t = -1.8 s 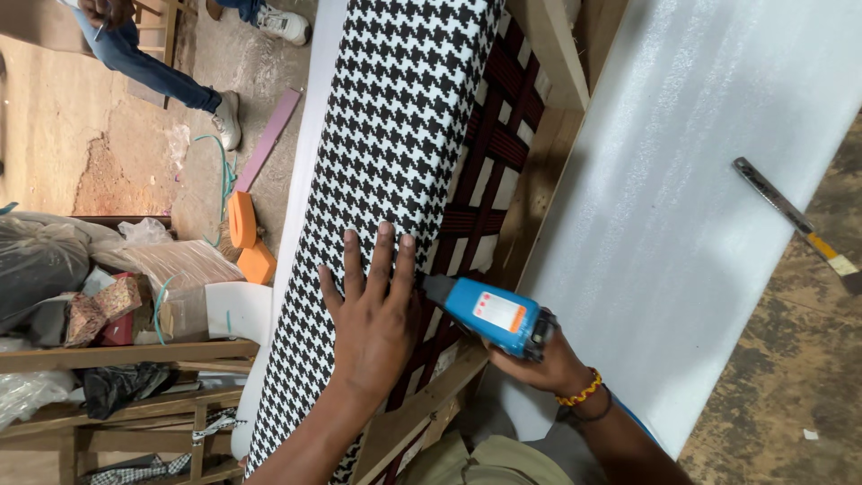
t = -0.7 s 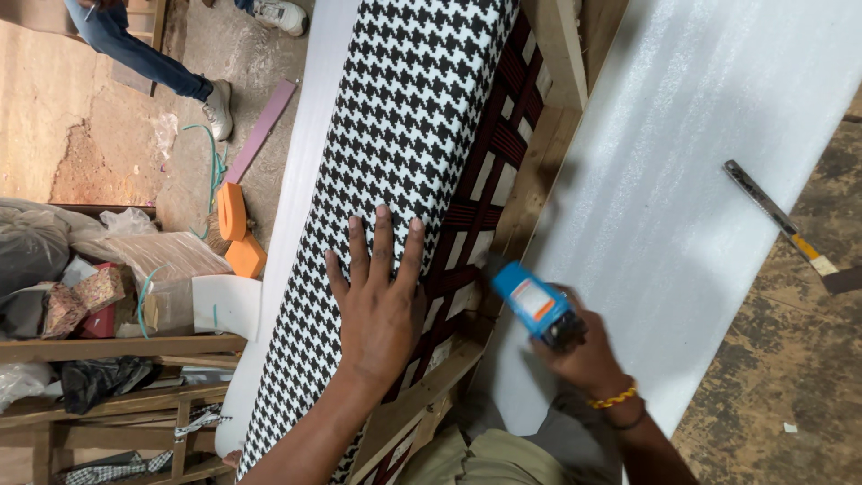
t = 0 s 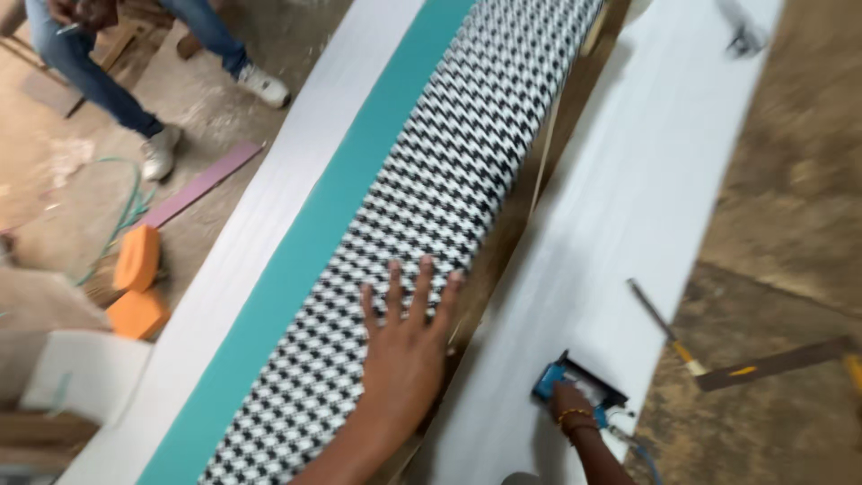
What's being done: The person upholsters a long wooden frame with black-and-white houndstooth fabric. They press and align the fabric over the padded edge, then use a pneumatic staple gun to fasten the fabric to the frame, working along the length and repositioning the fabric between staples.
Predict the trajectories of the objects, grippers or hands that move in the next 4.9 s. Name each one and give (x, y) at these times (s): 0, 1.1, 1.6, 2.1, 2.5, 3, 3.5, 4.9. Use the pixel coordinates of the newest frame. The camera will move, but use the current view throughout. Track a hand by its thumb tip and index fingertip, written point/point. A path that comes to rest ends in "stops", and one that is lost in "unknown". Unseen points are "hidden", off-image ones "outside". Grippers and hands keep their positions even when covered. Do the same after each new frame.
blue pneumatic staple gun: (572, 385) (584, 413) stops
black-and-white houndstooth fabric: (401, 229) (390, 334) (401, 333) (408, 333) (409, 325) (459, 321) (420, 353) (403, 330)
left hand: (438, 337)/(452, 277) (483, 277)/(468, 208) (487, 285)/(476, 215) (504, 292)/(486, 220) (512, 302)/(494, 228) (342, 212)/(353, 173) (319, 250)/(328, 196) (235, 211)/(224, 174)
right hand: (547, 390)/(550, 385) (523, 347)/(515, 342) (556, 346)/(561, 358) (521, 305)/(515, 278) (531, 318)/(530, 288) (542, 322)/(524, 320) (550, 328)/(527, 334) (480, 327)/(457, 330)

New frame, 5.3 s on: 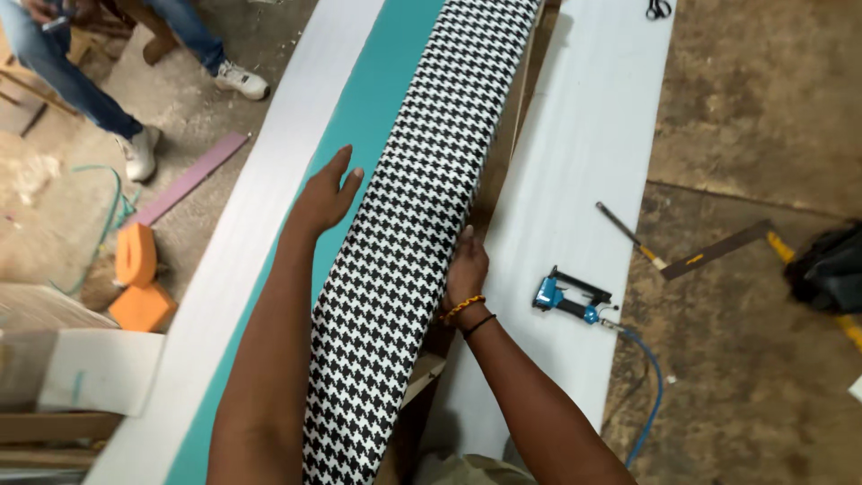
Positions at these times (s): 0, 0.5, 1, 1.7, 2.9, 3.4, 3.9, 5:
blue pneumatic staple gun: (571, 296) (571, 296) (571, 296) (576, 292) (495, 278) (482, 308) (500, 297) (558, 374)
black-and-white houndstooth fabric: (411, 222) (402, 224) (397, 213) (391, 212) (391, 212) (391, 212) (391, 212) (401, 268)
left hand: (365, 164)/(352, 138) (417, 217)/(417, 180) (422, 236)/(422, 198) (422, 290)/(436, 248) (431, 287)/(438, 230) (417, 284)/(439, 227) (418, 288)/(436, 226) (497, 230)/(466, 182)
right hand: (471, 226)/(450, 232) (456, 231)/(432, 246) (449, 236)/(430, 248) (538, 299)/(550, 295) (479, 316)/(481, 306) (472, 350)/(470, 329) (501, 332)/(510, 306) (458, 321)/(452, 324)

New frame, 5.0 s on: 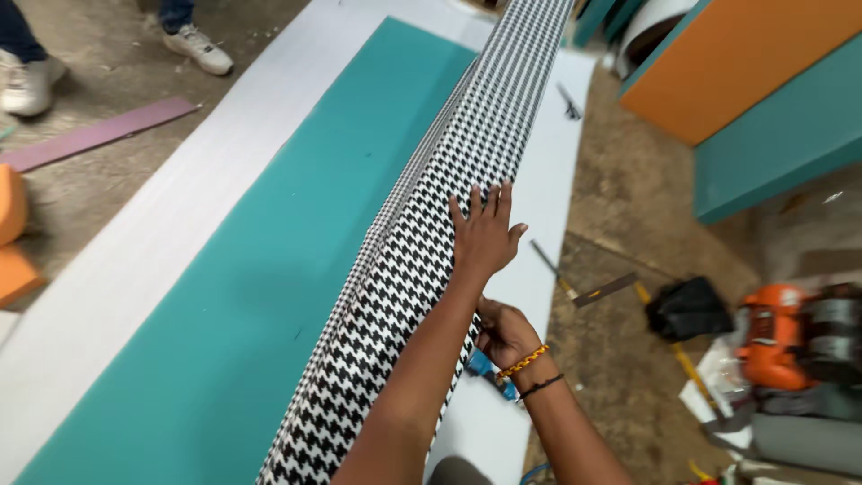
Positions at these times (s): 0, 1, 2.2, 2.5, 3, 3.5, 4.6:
blue pneumatic staple gun: (490, 373) (490, 373) (490, 373) (490, 373) (490, 373) (514, 362) (481, 377)
black-and-white houndstooth fabric: (420, 249) (439, 284) (452, 270) (446, 254) (450, 225) (454, 215) (454, 215)
left hand: (522, 224)/(503, 182) (467, 233)/(456, 198) (498, 199)/(501, 176) (482, 237)/(485, 205) (483, 288)/(488, 263) (464, 300)/(476, 267) (466, 295)/(482, 264)
right hand: (478, 297)/(471, 300) (508, 263)/(488, 275) (493, 281)/(473, 285) (491, 275)/(471, 282) (479, 281)/(463, 274) (481, 352)/(485, 350) (467, 381)/(465, 378)

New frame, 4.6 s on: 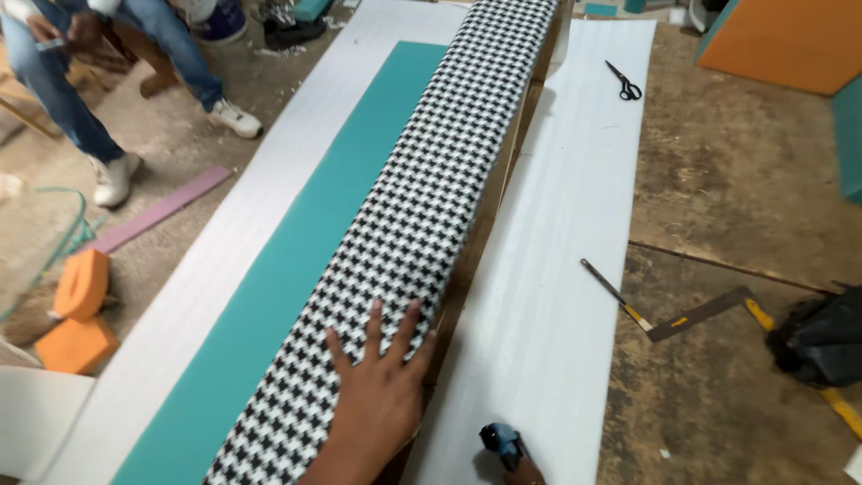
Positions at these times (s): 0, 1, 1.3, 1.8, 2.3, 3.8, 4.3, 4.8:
blue pneumatic staple gun: (505, 446) outside outside (524, 399) (453, 357) (416, 403) (405, 420) outside
left hand: (408, 376)/(434, 329) (427, 377)/(454, 330) (415, 375)/(452, 311) (400, 367)/(423, 307) (377, 384)/(409, 317) (363, 386)/(402, 313) (356, 390)/(399, 312) (398, 377)/(382, 301)
right hand: (490, 450)/(490, 444) outside outside (510, 431)/(511, 423) (451, 400)/(456, 377) (426, 452)/(429, 425) (415, 468)/(420, 454) outside

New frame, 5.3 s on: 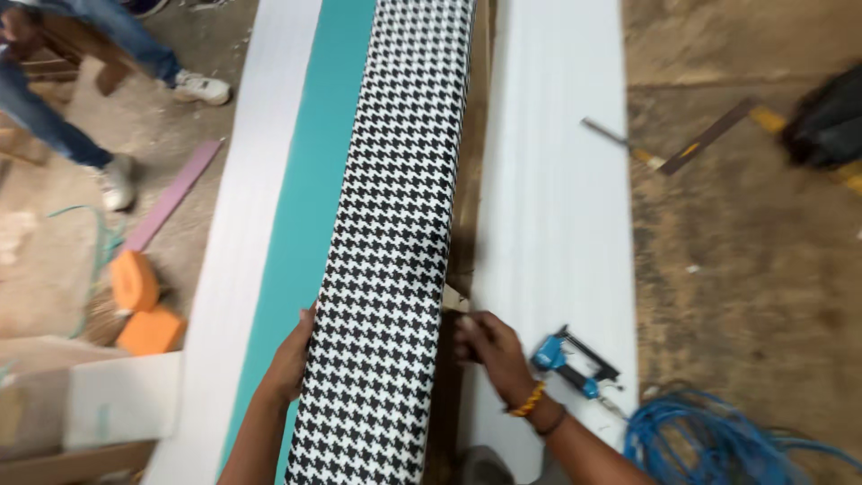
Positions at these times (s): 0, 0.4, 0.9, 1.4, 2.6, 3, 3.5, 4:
blue pneumatic staple gun: (571, 364) (571, 364) (571, 364) (571, 364) (571, 364) (567, 363) (559, 368) (491, 296)
black-and-white houndstooth fabric: (391, 242) (418, 245) (424, 261) (416, 275) (390, 261) (350, 274) stops
left hand: (306, 307)/(331, 294) (329, 243)/(355, 220) (344, 215)/(361, 192) (347, 200)/(350, 167) (451, 276)/(446, 238) (418, 303)/(426, 258) (416, 307)/(412, 255) (425, 307)/(418, 247)
right hand: (468, 325)/(460, 325) (468, 288)/(466, 308) (488, 242)/(473, 264) (482, 249)/(467, 266) (460, 274)/(441, 273) (528, 358)/(542, 354) (554, 376)/(558, 366) (498, 326)/(496, 320)

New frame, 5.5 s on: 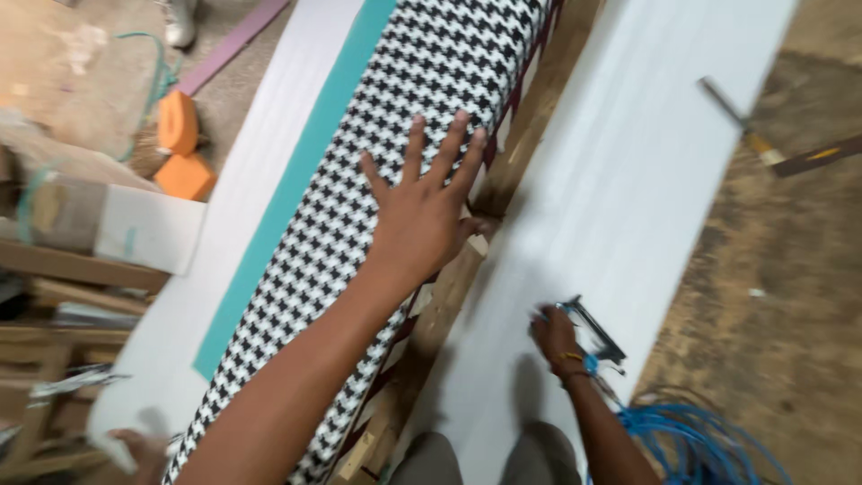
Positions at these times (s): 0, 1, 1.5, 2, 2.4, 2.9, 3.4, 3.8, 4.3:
black-and-white houndstooth fabric: (361, 195) (415, 244) (415, 240) (398, 263) (395, 276) (383, 256) (373, 234) (378, 200) (385, 179)
left hand: (481, 232)/(476, 139) (354, 183)/(384, 150) (358, 181)/(386, 146) (376, 176)/(380, 121) (453, 218)/(466, 162) (391, 169)/(405, 116) (374, 142)/(380, 90) (415, 258)/(426, 211) (400, 280)/(421, 232)
right hand: (532, 310)/(537, 300) (526, 230)/(507, 229) (533, 211)/(510, 232) (520, 223)/(496, 246) (506, 224)/(485, 247) (477, 236)/(453, 243) (447, 241)/(426, 248) (426, 244)/(405, 253) (547, 339)/(563, 336)

